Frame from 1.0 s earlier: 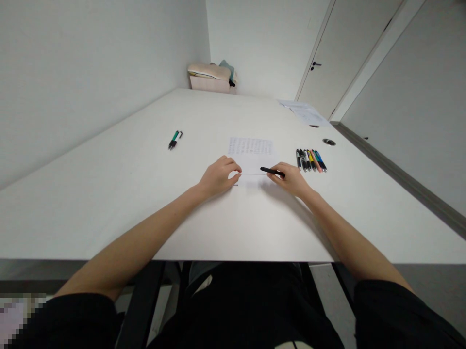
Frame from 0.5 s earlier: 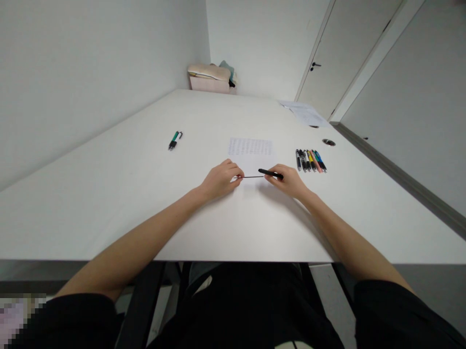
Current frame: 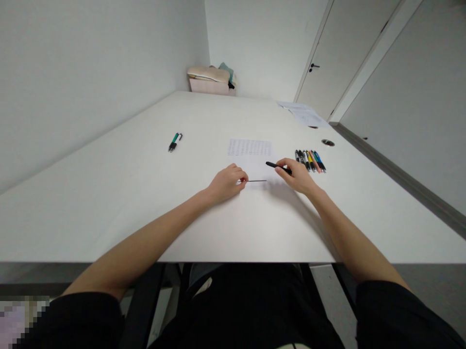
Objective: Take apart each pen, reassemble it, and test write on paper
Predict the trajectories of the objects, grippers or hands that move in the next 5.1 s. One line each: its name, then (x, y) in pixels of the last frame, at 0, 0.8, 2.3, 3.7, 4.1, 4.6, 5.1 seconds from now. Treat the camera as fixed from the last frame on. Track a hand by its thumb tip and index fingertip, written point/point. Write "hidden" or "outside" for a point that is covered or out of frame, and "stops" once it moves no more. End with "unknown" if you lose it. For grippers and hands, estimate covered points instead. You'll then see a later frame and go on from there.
black pen barrel: (281, 168) (279, 168) (264, 176) (275, 173) (288, 170) (291, 171) (293, 175)
black pen grip sleeve: (271, 165) (269, 166) (253, 175) (247, 174) (275, 185) (284, 188) (284, 191)
left hand: (244, 182)/(246, 183) (247, 186)/(248, 189) (250, 177)/(251, 176) (247, 178)/(247, 175) (274, 186)/(273, 185) (283, 188)/(281, 188) (282, 191)/(280, 187)
right hand: (276, 169)/(276, 168) (278, 168)/(276, 169) (263, 178)/(259, 174) (277, 176)/(274, 174) (289, 171)/(289, 171) (291, 174)/(290, 173) (293, 176)/(293, 175)

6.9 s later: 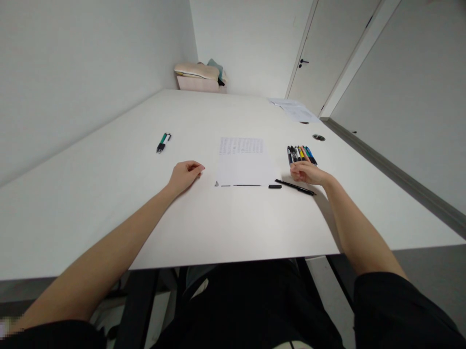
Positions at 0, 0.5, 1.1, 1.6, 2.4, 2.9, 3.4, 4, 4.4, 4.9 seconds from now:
black pen barrel: (296, 187) (296, 187) (295, 187) (291, 179) (284, 168) (278, 169) (268, 171) (266, 173) (265, 175) (273, 169)
black pen grip sleeve: (275, 186) (275, 186) (275, 186) (275, 186) (275, 186) (249, 169) (245, 168) (249, 171) (252, 174) (261, 168)
left hand: (204, 168)/(203, 170) (204, 169)/(204, 171) (204, 168)/(204, 170) (204, 168)/(203, 171) (273, 187)/(272, 186) (246, 171)/(248, 169) (241, 170)/(243, 167) (247, 173)/(249, 171) (250, 176)/(251, 174) (240, 173)/(240, 173)
right hand: (290, 171)/(299, 172) (290, 174)/(300, 173) (289, 190)/(292, 184) (288, 183)/(291, 180) (287, 171)/(284, 168) (280, 171)/(277, 168) (272, 174)/(269, 171) (270, 175)/(265, 173) (266, 178)/(262, 175) (275, 172)/(271, 170)

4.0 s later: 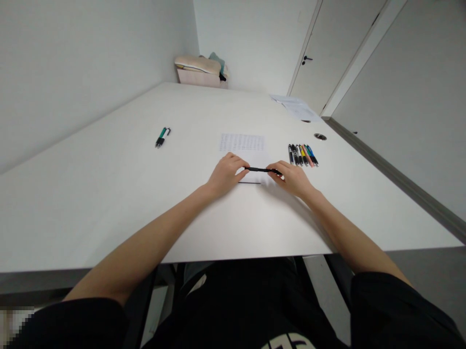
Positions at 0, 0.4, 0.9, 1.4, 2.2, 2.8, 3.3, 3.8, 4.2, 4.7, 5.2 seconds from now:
black pen barrel: (267, 171) (266, 173) (274, 168) (280, 165) (282, 164) (278, 167) (276, 167) (271, 171) stops
thin ink refill: (250, 182) (250, 182) (250, 182) (248, 183) (245, 170) (240, 161) (247, 164) (248, 169) (248, 169) hidden hidden
black pen grip sleeve: (250, 169) (253, 172) (262, 166) (268, 163) (271, 161) (266, 164) (264, 166) (258, 170) stops
left hand: (248, 171)/(249, 169) (250, 173)/(252, 171) (241, 170)/(241, 171) (236, 182)/(237, 184) (234, 167)/(234, 170) (228, 159)/(228, 160) (234, 161)/(235, 163) (241, 169)/(247, 164) (244, 168)/(247, 162) (246, 171)/(249, 167) (241, 164)/(241, 165)
right hand: (271, 173)/(266, 171) (267, 176)/(263, 173) (275, 170)/(272, 168) (282, 168)/(279, 165) (283, 167)/(281, 163) (279, 169)/(276, 166) (278, 171)/(274, 168) (273, 174)/(268, 172) stops

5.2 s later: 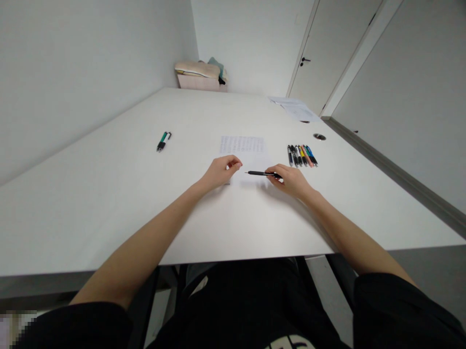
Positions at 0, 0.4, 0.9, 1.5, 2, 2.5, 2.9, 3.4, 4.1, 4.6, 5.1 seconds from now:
small pen spring: (227, 184) (227, 184) (225, 184) (227, 183) (235, 171) (242, 173) (243, 172) (244, 173) hidden hidden hidden
left hand: (240, 165)/(240, 167) (224, 176)/(224, 178) (219, 185)/(221, 184) (220, 183)/(222, 185) (229, 173)/(228, 174) (234, 174)/(235, 174) (236, 173)/(237, 174) (239, 174)/(240, 173) (242, 176)/(246, 175) (244, 178)/(247, 176) (226, 164)/(226, 165)

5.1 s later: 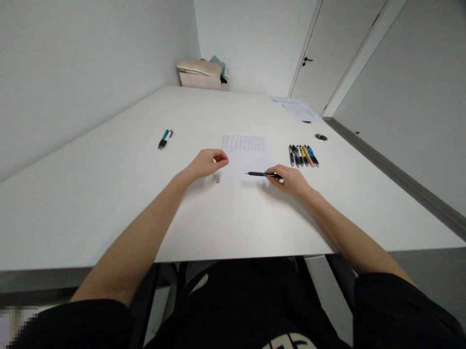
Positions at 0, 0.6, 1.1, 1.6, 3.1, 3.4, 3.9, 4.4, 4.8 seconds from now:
silver pen tip cone: (218, 180) (219, 180) (222, 178) (243, 167) (247, 171) stops
left hand: (227, 163)/(227, 164) (217, 183)/(220, 182) (222, 179)/(223, 179) (245, 169)/(243, 166) (251, 173)/(247, 170) stops

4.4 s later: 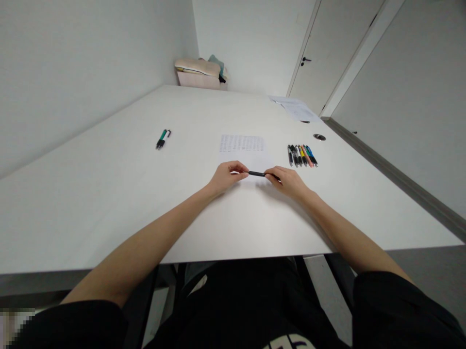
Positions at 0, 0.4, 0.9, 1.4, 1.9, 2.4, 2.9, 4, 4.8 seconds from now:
black pen barrel: (265, 174) (265, 173) (265, 174) (264, 173) (264, 173) (264, 172) (264, 173) (264, 166) (272, 162)
black pen grip sleeve: (256, 174) (255, 173) (254, 172) (254, 172) (254, 171) (254, 171) (254, 172) (252, 166) (260, 166)
left hand: (249, 175)/(247, 173) (250, 174)/(247, 171) (248, 173)/(247, 169) (246, 165)/(243, 176) (247, 170)/(244, 174) (248, 172)/(246, 169) (247, 169)/(245, 176) (245, 167)/(244, 167) (250, 167)/(253, 171)
right hand: (267, 177)/(264, 176) (267, 177)/(264, 174) (266, 177)/(263, 174) (267, 176)/(264, 174) (266, 176)/(263, 173) (267, 176)/(264, 173) (266, 176)/(264, 173) (277, 165)/(273, 160) (308, 137)/(290, 158)

